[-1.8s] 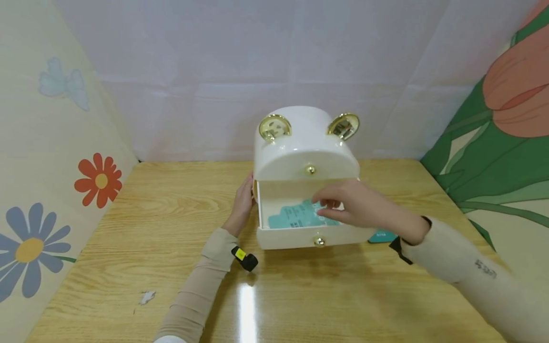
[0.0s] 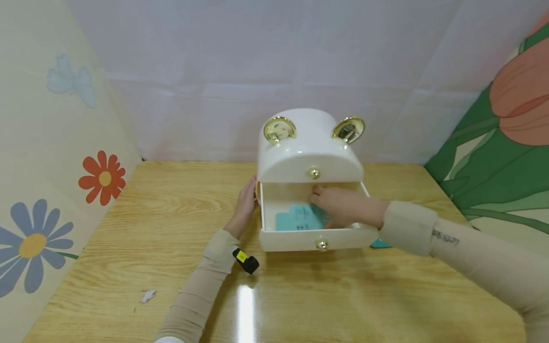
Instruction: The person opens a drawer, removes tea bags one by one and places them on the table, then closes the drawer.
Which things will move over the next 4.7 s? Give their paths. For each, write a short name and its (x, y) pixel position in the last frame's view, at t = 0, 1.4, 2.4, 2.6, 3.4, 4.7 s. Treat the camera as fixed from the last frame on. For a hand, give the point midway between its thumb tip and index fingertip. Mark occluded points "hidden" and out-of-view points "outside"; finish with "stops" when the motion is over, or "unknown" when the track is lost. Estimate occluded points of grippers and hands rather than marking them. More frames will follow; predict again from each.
light turquoise tea pouch: (309, 218) (321, 215) (343, 202) (354, 199) (409, 192) (403, 217)
right hand: (329, 217) (345, 219) (365, 210) (379, 208) (428, 203) (415, 212)

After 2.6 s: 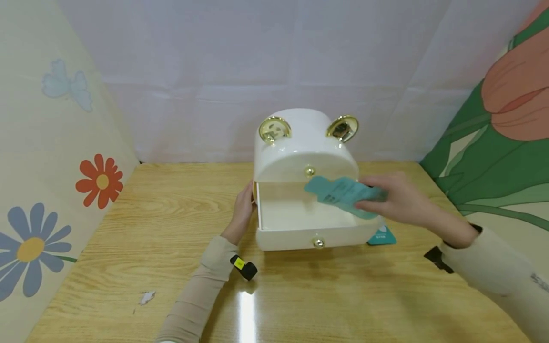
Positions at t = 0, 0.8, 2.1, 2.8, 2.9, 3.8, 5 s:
light turquoise tea pouch: (346, 195) (400, 188) (397, 214) hidden hidden (393, 221) (393, 221)
right hand: (373, 205) (422, 199) (410, 209) unknown

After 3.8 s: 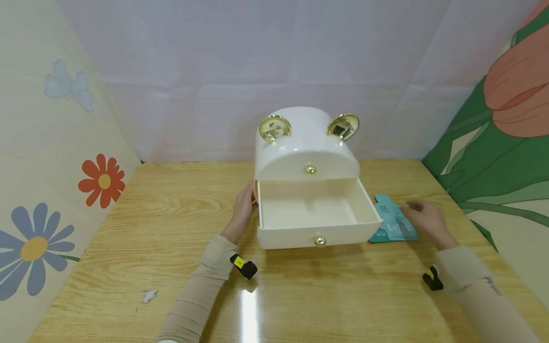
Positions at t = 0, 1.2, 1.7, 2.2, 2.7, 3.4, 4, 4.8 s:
white rectangular drawer with gold knob: (317, 234) (317, 234) (317, 234) (317, 234) (317, 234) (315, 230) (312, 221) (309, 206)
right hand: (417, 205) (385, 213) (341, 248) (332, 250) (331, 247) (329, 241) (325, 231) (321, 214)

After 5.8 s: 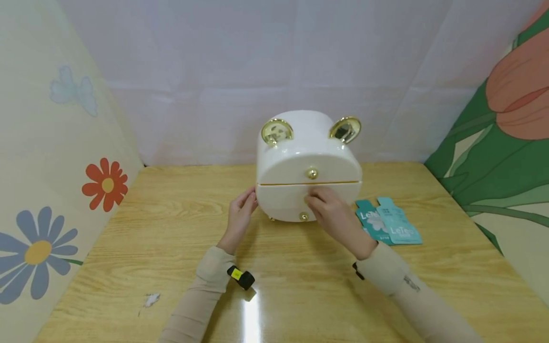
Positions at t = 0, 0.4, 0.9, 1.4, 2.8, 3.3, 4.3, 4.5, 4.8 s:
white curved-bottom drawer with gold knob: (304, 216) (304, 216) (304, 216) (304, 216) (305, 215) (305, 214) (306, 221) (306, 223) (307, 227)
right hand: (318, 202) (317, 202) (317, 201) (318, 216) (314, 219) (314, 219) (315, 229) (316, 232) (316, 238)

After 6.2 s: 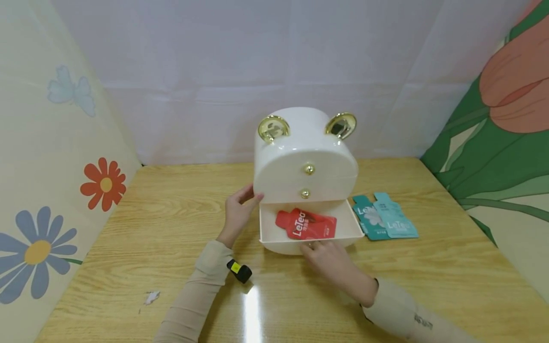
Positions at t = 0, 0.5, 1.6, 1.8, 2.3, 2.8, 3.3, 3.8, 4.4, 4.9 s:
right hand: (317, 255) (318, 258) (329, 244) (328, 235) (325, 227) (317, 224) (317, 226) (316, 226) (316, 231) (321, 231)

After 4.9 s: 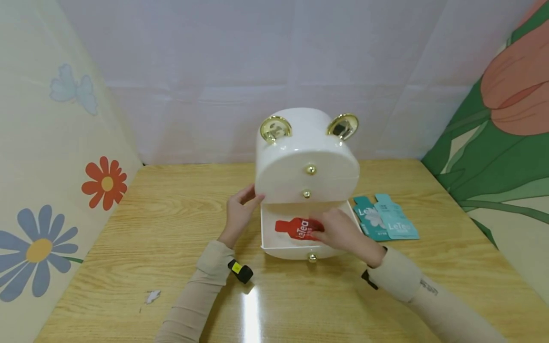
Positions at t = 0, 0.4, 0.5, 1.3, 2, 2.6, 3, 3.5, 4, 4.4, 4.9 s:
red tea pouch: (305, 229) (307, 225) (307, 225) (323, 222) (342, 217) (363, 213) (384, 206) (408, 205) (421, 207) (420, 211) (416, 215)
right hand: (322, 231) (327, 230) (328, 229) (342, 226) (362, 223) (384, 221) (402, 210) (426, 207) (434, 202) (436, 206) (432, 208)

